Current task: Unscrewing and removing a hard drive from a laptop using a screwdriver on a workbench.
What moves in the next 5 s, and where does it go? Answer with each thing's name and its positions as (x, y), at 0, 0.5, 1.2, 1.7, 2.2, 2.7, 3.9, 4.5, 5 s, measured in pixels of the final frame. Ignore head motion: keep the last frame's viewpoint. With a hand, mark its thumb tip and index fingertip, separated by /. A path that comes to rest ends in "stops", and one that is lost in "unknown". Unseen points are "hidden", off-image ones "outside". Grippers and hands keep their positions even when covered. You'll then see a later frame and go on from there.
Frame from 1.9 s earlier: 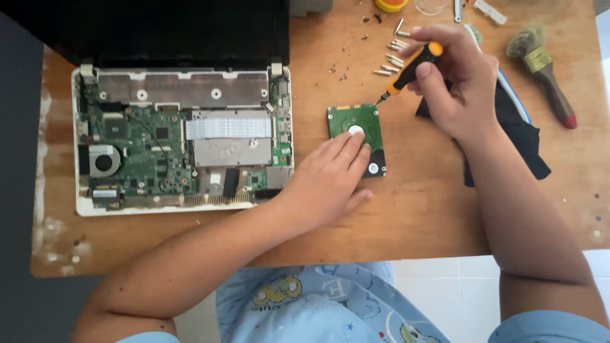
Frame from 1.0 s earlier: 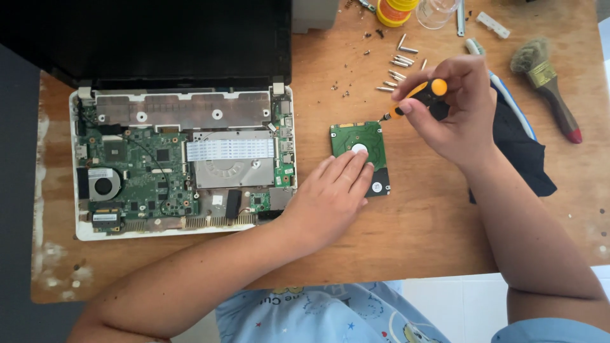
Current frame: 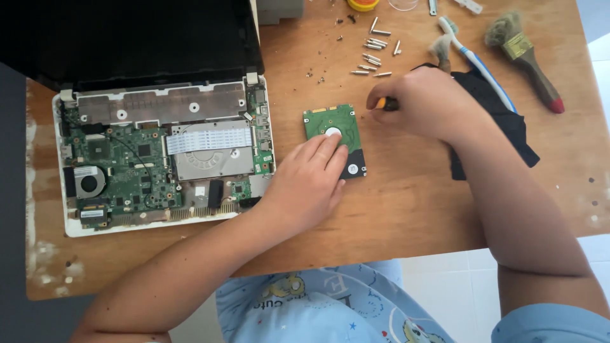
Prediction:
orange and black screwdriver: (388, 104) (378, 103) (373, 117) (377, 94) (374, 97) (376, 97) (374, 100) (370, 107) (371, 113)
right hand: (379, 115)/(375, 109) (369, 111)/(362, 112) (375, 116)/(370, 114) (357, 99)/(356, 99) (355, 102)/(354, 102) (359, 104)/(354, 103) (362, 100)/(357, 99) (361, 99)/(360, 100) (366, 109)/(359, 104)

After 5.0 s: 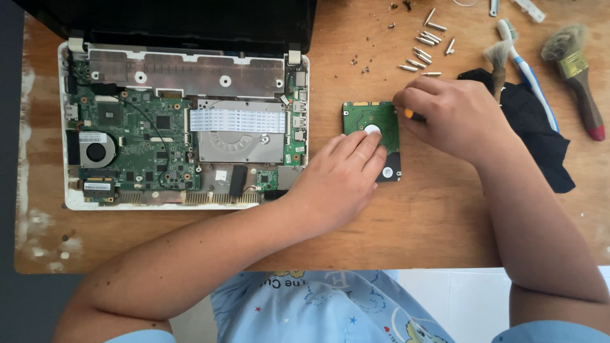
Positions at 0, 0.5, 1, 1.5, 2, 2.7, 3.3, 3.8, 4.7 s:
orange and black screwdriver: (414, 115) (419, 111) (479, 68) (520, 65) (483, 68) (466, 69) stops
left hand: (373, 180)/(381, 150) (372, 179)/(381, 149) (380, 155)/(385, 135) (390, 93)/(395, 97) (402, 90)/(396, 93) (393, 95)/(393, 95) stops
right hand: (409, 110)/(403, 104) (410, 105)/(403, 100) (464, 59)/(456, 57) (565, 19)/(542, 42) (516, 19)/(494, 39) (490, 20)/(470, 45) (490, 23)/(472, 47) (491, 21)/(472, 49) (486, 24)/(467, 50)

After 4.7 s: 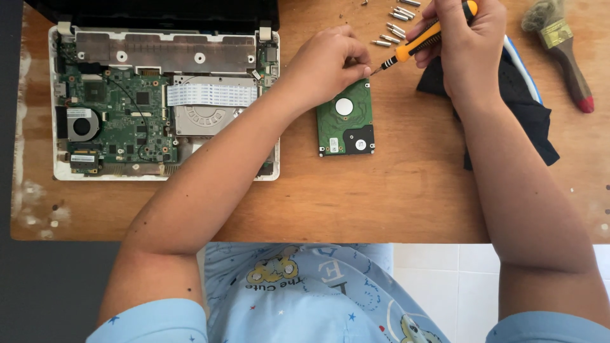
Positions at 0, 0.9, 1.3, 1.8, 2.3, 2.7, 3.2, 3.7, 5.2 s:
orange and black screwdriver: (426, 39) (423, 40) (424, 40) (426, 41) (425, 42) (422, 43) (422, 41) (414, 35) (400, 31)
left hand: (369, 70)/(368, 69) (367, 72)/(369, 71) (371, 71)/(368, 71) (372, 72)/(367, 71) (370, 69)/(367, 72) (369, 70)/(368, 71) (365, 71)/(370, 73) (364, 70)/(370, 74) (356, 71)/(367, 77)
right hand: outside/(428, 16) outside/(425, 17) outside/(425, 17) outside/(426, 15) outside/(429, 21) outside/(429, 19) (411, 7)/(421, 16) (394, 31)/outside (404, 38)/outside

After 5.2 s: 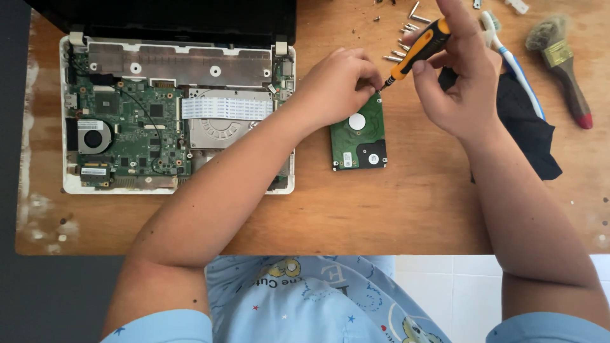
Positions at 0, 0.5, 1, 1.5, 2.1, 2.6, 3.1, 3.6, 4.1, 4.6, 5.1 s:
orange and black screwdriver: (419, 53) (420, 52) (416, 55) (408, 51) (417, 51) (412, 54) (450, 65) (404, 93) (430, 63) (407, 73) (392, 51)
left hand: (369, 87)/(380, 92) (369, 87)/(381, 90) (370, 87)/(381, 91) (370, 85)/(380, 90) (371, 87)/(380, 90) (370, 88)/(382, 91) (358, 72)/(381, 76) (354, 58)/(377, 61) (336, 48)/(364, 39) (336, 60)/(345, 56) (340, 130)/(361, 120)
right hand: (422, 60)/outside (432, 54)/(441, 6) (422, 58)/(431, 7) (398, 49)/(414, 26) (401, 59)/(425, 3) (406, 55)/(425, 6) (448, 74)/(430, 51) (397, 97)/(392, 97) (413, 65)/(413, 63) (399, 69)/(398, 64) (384, 57)/(371, 50)

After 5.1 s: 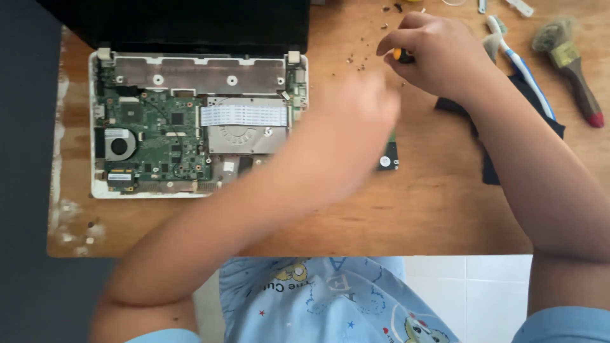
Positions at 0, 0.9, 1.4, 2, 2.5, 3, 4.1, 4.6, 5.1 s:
orange and black screwdriver: (402, 55) (383, 63) (423, 91) (417, 99) (419, 100) (491, 58) (447, 57) stops
left hand: (354, 132)/(375, 121) (368, 185)/(366, 155) (368, 179)/(367, 152) (367, 181)/(367, 154) (368, 181)/(368, 154) (366, 179)/(372, 149) (365, 184)/(377, 149) (365, 184)/(377, 149) (360, 108)/(369, 103)
right hand: (394, 62)/(381, 55) (383, 68)/(376, 55) (403, 90)/(398, 86) (398, 93)/(392, 91) (397, 95)/(392, 92) (542, 9)/(502, 28) (426, 57)/(452, 24) (421, 60)/(447, 26) (426, 63)/(449, 27)

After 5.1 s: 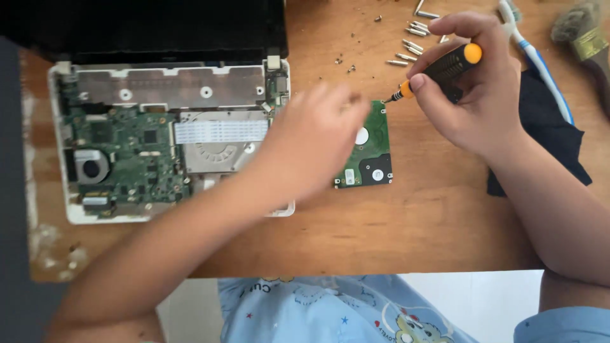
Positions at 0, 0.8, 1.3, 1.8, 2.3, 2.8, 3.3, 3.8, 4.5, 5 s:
orange and black screwdriver: (437, 72) (430, 88) (423, 93) (432, 85) (434, 82) (434, 81) (434, 80) (432, 80) (438, 73) (437, 53)
left hand: (342, 122)/(352, 117) (378, 94)/(380, 94) (377, 95)/(380, 99) (374, 98)/(379, 99) (375, 98)/(379, 98) (374, 97)/(380, 99) (373, 95)/(380, 98) (370, 96)/(381, 99) (377, 93)/(380, 95) (373, 92)/(381, 94)
right hand: (413, 73)/(439, 33) (408, 93)/(422, 49) (404, 98)/(416, 54) (413, 88)/(427, 43) (412, 86)/(429, 41) (412, 86)/(430, 40) (412, 85)/(430, 39) (411, 85)/(426, 38) (414, 77)/(437, 31) (428, 50)/(438, 18)

